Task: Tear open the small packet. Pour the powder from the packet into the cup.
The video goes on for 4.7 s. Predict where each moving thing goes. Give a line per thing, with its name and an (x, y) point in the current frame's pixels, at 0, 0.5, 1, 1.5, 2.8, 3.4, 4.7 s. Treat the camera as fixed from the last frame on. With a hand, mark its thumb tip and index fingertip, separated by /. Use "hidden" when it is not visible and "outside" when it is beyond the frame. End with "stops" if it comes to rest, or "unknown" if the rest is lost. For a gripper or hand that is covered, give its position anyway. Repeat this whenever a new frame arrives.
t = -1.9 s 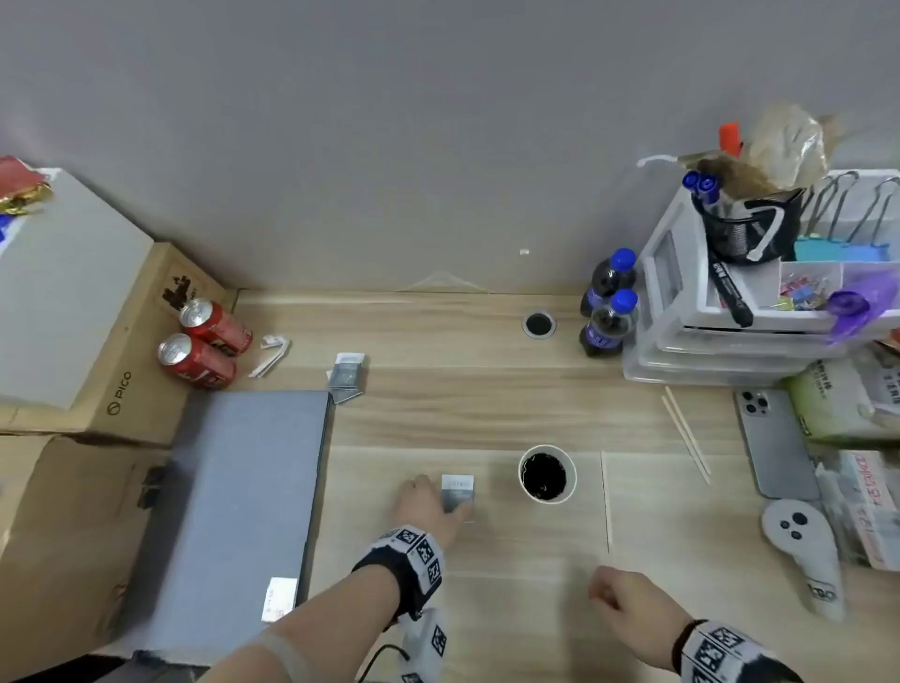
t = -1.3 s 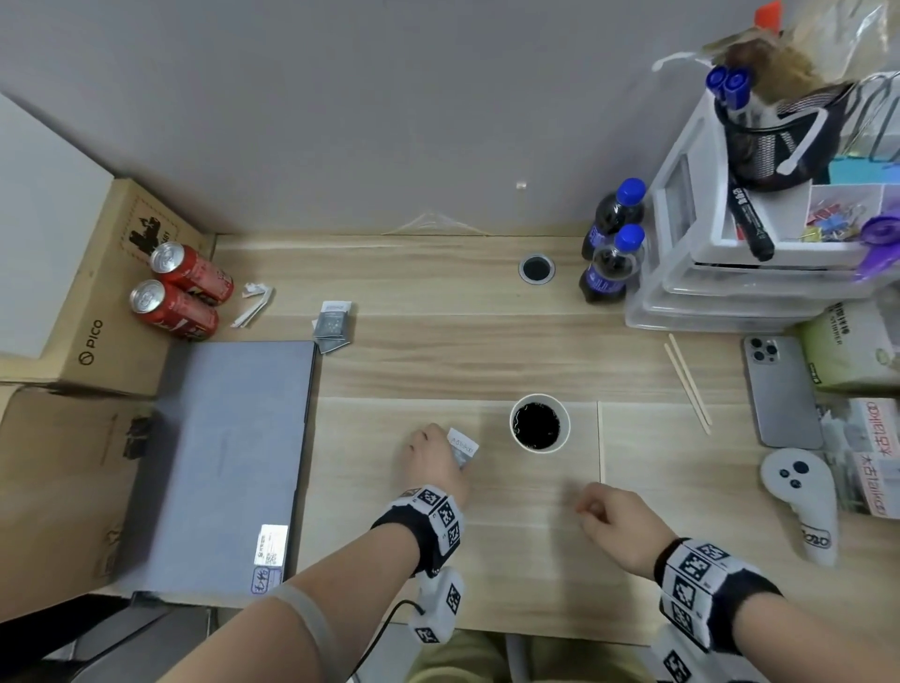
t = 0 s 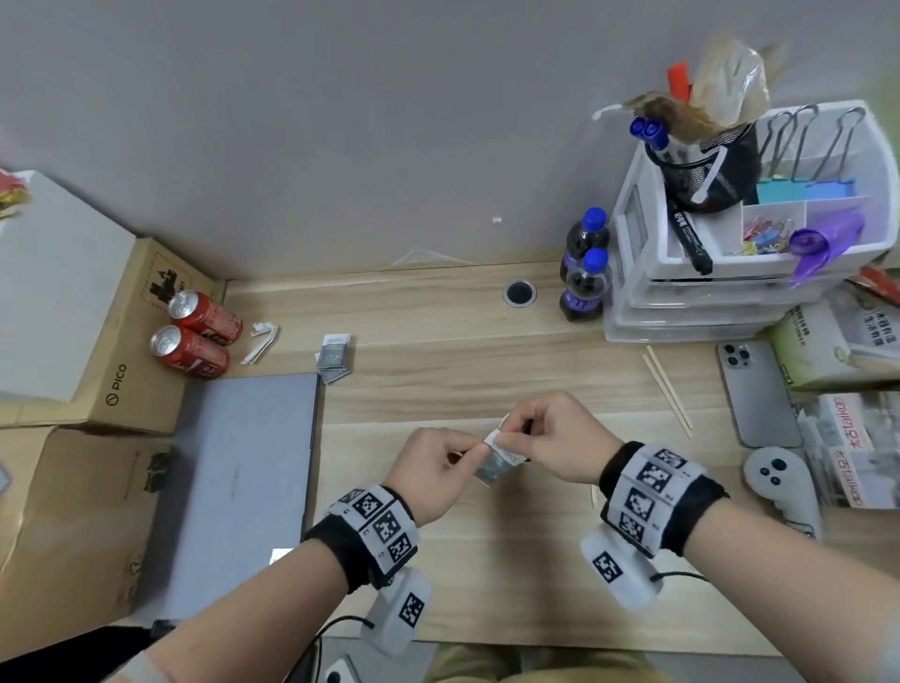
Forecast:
small grey and white packet: (498, 456) (494, 445) (502, 446) (508, 446) (491, 425) (497, 441) (522, 454)
left hand: (485, 446)/(499, 458) (487, 432)/(493, 440) (505, 434)/(503, 449) (508, 441)/(514, 460) (508, 419)/(514, 426) (513, 435)/(518, 445) (537, 444)/(535, 454)
right hand: (497, 436)/(503, 446) (498, 426)/(503, 434) (508, 428)/(518, 440) (511, 429)/(516, 441) (511, 405)/(512, 417) (522, 422)/(525, 432) (543, 452)/(543, 452)

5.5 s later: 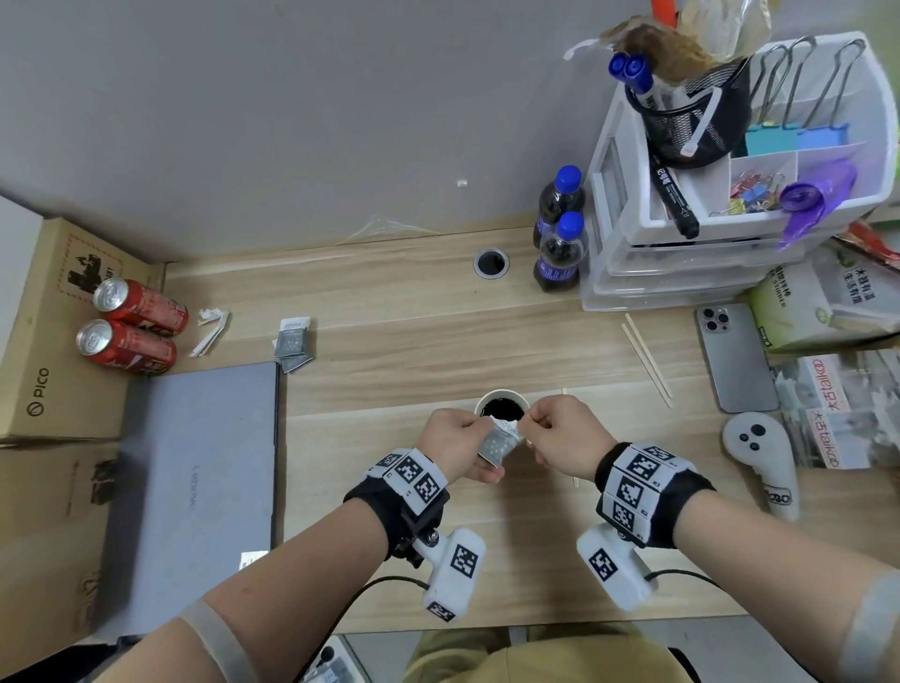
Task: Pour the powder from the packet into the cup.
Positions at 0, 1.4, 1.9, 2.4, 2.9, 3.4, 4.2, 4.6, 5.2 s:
left hand: (489, 422)/(495, 438) (486, 429)/(491, 447) (488, 426)/(485, 443) (488, 429)/(489, 447) (484, 422)/(496, 443) (492, 419)/(502, 447) (507, 427)/(513, 445) (518, 431)/(513, 443) (518, 433)/(516, 448)
right hand: (524, 421)/(525, 437) (531, 411)/(524, 421) (528, 412)/(523, 419) (526, 412)/(520, 419) (528, 409)/(522, 417) (530, 412)/(522, 421) (529, 421)/(521, 430) stops

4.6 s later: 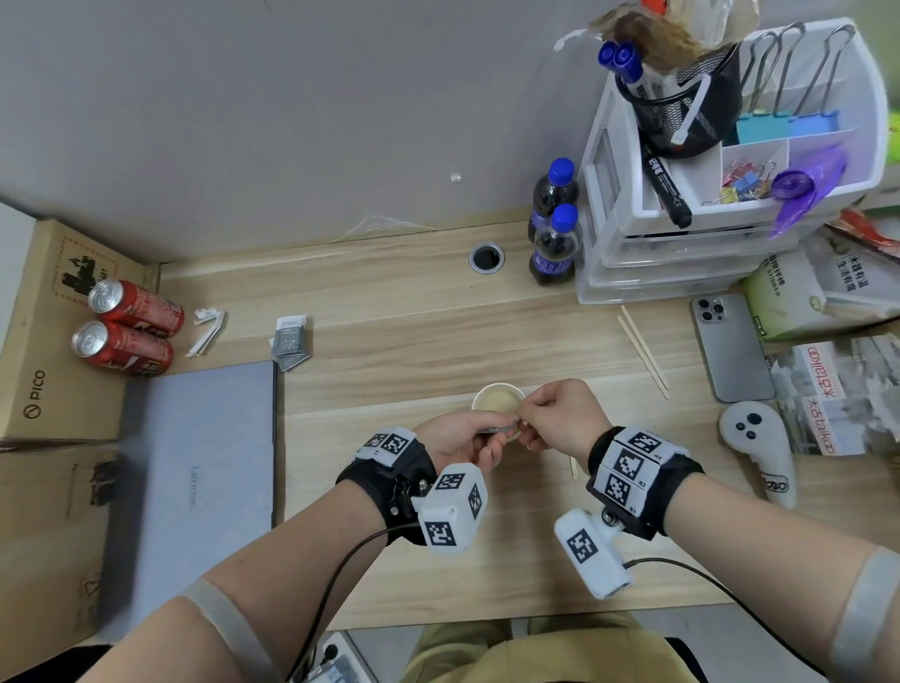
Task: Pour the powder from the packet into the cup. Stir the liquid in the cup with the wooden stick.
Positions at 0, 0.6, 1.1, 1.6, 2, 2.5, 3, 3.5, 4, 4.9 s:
small grey and white packet: (498, 430) (498, 431) (499, 433) (501, 429) (500, 429) (496, 424) (496, 425) (496, 425) (501, 434) (475, 420)
left hand: (516, 423)/(510, 436) (515, 426)/(513, 440) (518, 425)/(518, 439) (507, 420)/(513, 444) (505, 422)/(507, 442) (480, 414)/(504, 443) (480, 415)/(504, 444) (480, 412)/(506, 443) (494, 415)/(501, 432) (480, 428)/(488, 419)
right hand: (526, 415)/(518, 422) (528, 414)/(520, 421) (528, 416)/(519, 423) (527, 411)/(523, 417) (522, 408)/(521, 413) (522, 408)/(522, 412) (522, 407)/(521, 413) (521, 406)/(522, 414) (527, 391)/(525, 394) (467, 410)/(474, 377)

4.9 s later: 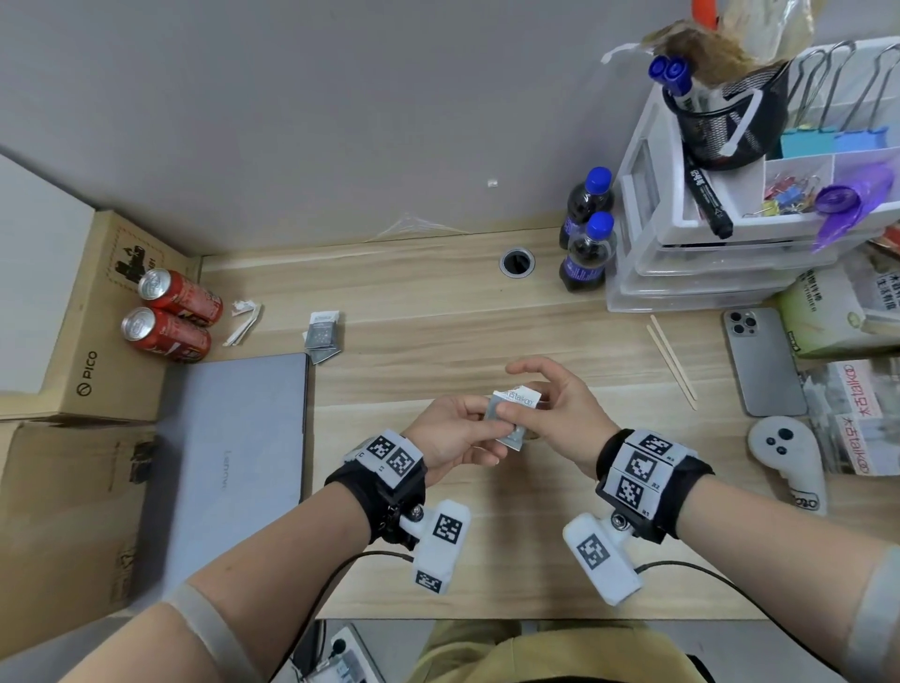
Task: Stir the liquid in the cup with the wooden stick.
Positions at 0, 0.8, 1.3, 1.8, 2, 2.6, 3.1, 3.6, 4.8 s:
small grey and white packet: (510, 417) (432, 423) (436, 413) (425, 413) stops
white paper cup: (530, 410) (530, 410) (530, 410) (530, 411) (531, 410) (533, 401) (523, 390) stops
wooden stir stick: hidden (592, 435) (591, 412) (611, 371) (583, 360) (543, 373) (527, 370) (515, 374) (524, 373)
left hand: (510, 428)/(518, 418) (433, 440)/(412, 423) (455, 434)/(422, 399) (539, 447)/(521, 390) (545, 449)/(529, 392) (549, 433)/(532, 386) (539, 422)/(528, 373) stops
right hand: (499, 409)/(506, 377) (591, 439)/(603, 435) (594, 435)/(593, 427) (607, 371)/(603, 366) (579, 355)/(572, 363) (541, 373)/(528, 369) (530, 361)/(516, 364) (516, 364)/(504, 371) (530, 361)/(519, 370)

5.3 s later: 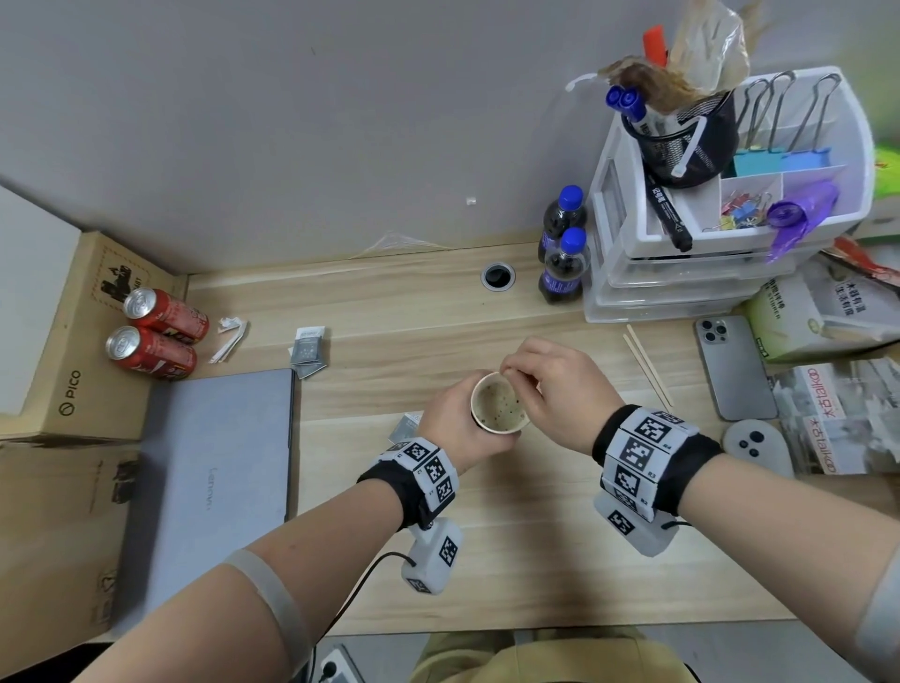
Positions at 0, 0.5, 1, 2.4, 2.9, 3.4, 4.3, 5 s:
right hand: (509, 373)/(501, 381) (510, 365)/(501, 371) (505, 370)/(496, 376) (495, 378)/(483, 383) (508, 363)/(498, 370) (507, 359)/(498, 367) (495, 372)/(482, 378) (517, 373)/(519, 358)

